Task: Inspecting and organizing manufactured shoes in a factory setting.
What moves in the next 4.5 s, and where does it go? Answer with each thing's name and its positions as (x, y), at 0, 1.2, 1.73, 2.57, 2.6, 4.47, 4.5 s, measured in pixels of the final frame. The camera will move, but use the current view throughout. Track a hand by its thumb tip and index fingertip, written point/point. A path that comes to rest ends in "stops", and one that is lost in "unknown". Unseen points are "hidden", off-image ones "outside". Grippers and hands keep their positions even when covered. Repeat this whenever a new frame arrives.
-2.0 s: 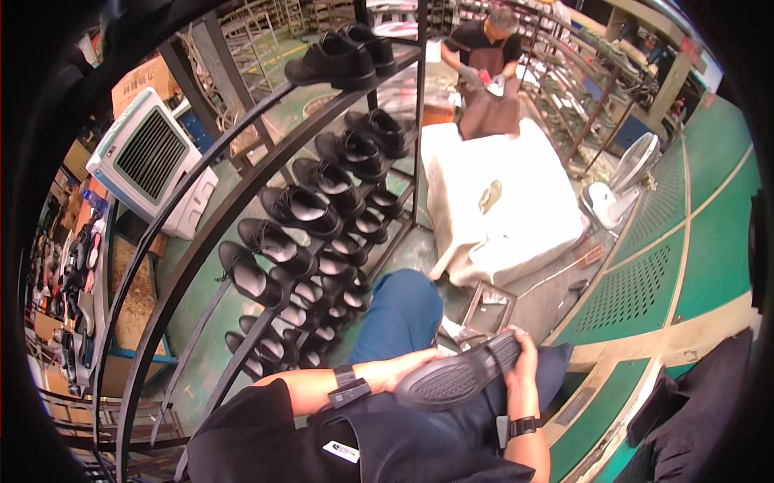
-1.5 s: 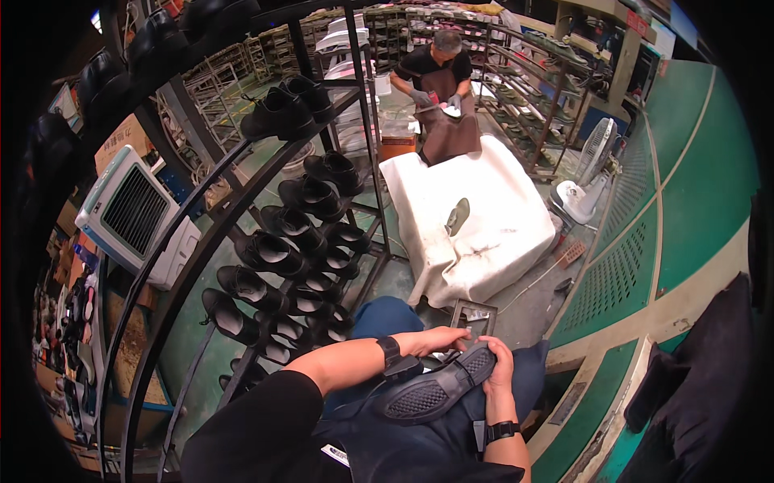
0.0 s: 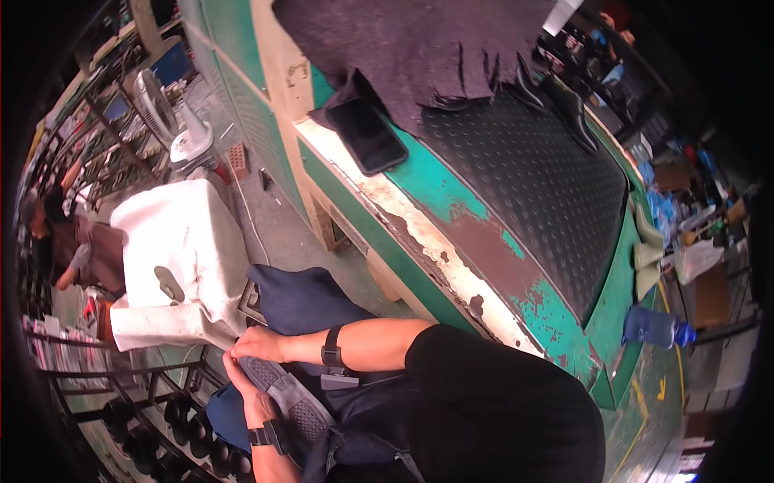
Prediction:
black leather shoe: (288, 398) (284, 392) (293, 389) (294, 398) (297, 399) outside outside
left hand: (225, 348)/(238, 342) (275, 415)/(276, 387) (275, 403)/(292, 385) (281, 435)/(276, 406) (281, 434)/(274, 403) outside outside
right hand: (233, 352)/(236, 360) (227, 308)/(232, 339) (237, 305)/(235, 332) (237, 315)/(236, 329) (242, 314)/(242, 323) (250, 438)/(252, 435) (248, 434)/(249, 431)

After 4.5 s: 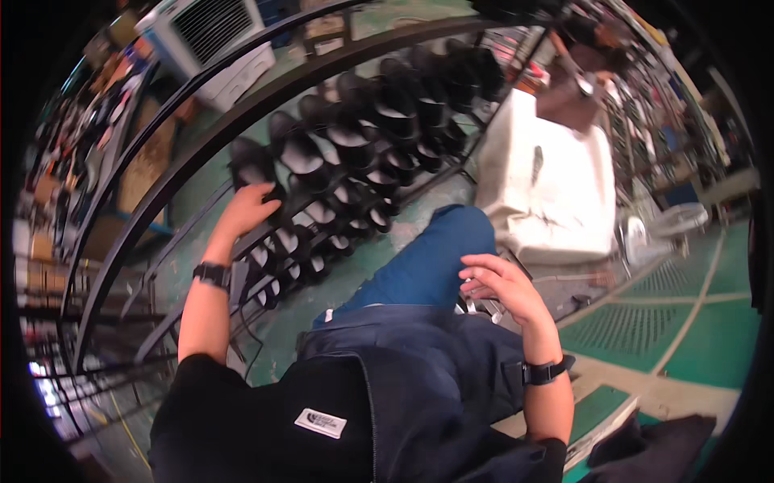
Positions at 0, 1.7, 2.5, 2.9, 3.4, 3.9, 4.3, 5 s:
black leather shoe: hidden hidden hidden outside outside (572, 445) (484, 332) (470, 314)
left hand: (276, 204)/(270, 188) (472, 291)/(474, 278) (478, 288)/(486, 285) (489, 331)/(493, 323) (499, 363)/(506, 359) (551, 446)/(589, 418) (489, 309)/(493, 330) (533, 284)/(528, 291)
right hand: (476, 270)/(465, 262) outside outside outside outside outside/(626, 461) (545, 328)/(535, 320) (531, 295)/(515, 286)

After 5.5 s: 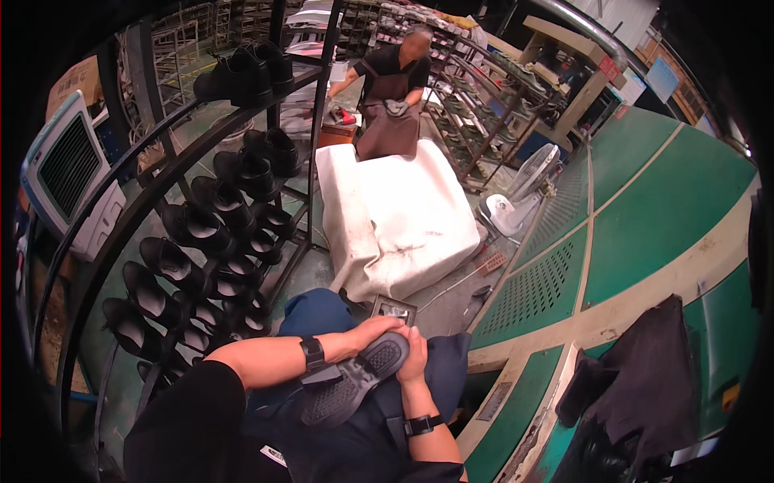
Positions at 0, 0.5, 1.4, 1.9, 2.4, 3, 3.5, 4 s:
black leather shoe: (356, 378) (368, 359) (306, 264) (284, 334) (191, 168) (165, 124) stops
olive green shoe last: hidden hidden (395, 310) (379, 205) stops
left hand: (399, 319)/(404, 330) (361, 350)/(376, 354) (244, 291)/(342, 282) (248, 385)/(239, 278) (265, 235)/(241, 232) (288, 229)/(299, 204) (293, 232)/(301, 217) (255, 84)/(231, 58)
right hand: (418, 328)/(388, 329) (442, 307)/(407, 307) (436, 361)/(382, 347) (342, 290)/(316, 299) (293, 276)/(283, 240) (491, 357)/(478, 341) (467, 410)/(467, 394) (464, 416)/(464, 395)

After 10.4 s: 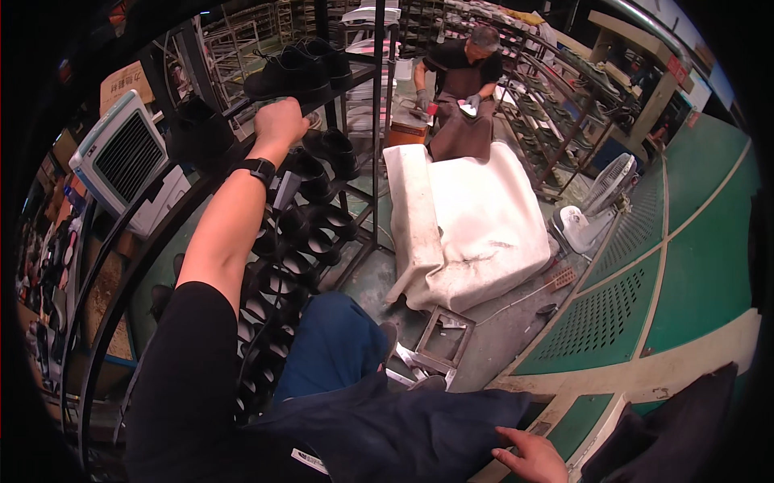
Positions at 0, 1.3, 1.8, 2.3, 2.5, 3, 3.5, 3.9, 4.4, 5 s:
left hand: (304, 120)/(289, 112) (303, 123)/(290, 114) (303, 122)/(288, 115) (290, 116)/(276, 109) (304, 117)/(289, 109) (298, 117)/(282, 109) (297, 118)/(282, 110) (298, 116)/(282, 108) (330, 80)/(324, 24) (360, 353)/(386, 201)
right hand: (498, 453)/(503, 428) (498, 453)/(505, 425) (499, 452)/(510, 416) (554, 428)/(597, 377) (482, 480)/(486, 460) (487, 457)/(492, 431) unknown

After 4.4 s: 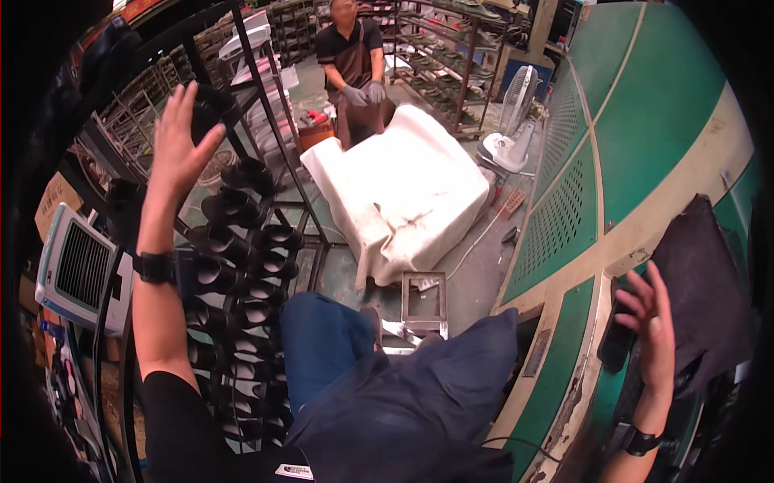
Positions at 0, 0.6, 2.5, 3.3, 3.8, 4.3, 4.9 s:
left hand: (214, 125)/(192, 83) (316, 324)/(285, 197) (299, 390)/(385, 367) (295, 276)/(300, 258) (380, 322)/(387, 306) (397, 370)/(401, 351) (395, 370)/(406, 354)
right hand: (659, 317)/(648, 265) (626, 330)/(628, 272) (438, 455)/(416, 406) unknown

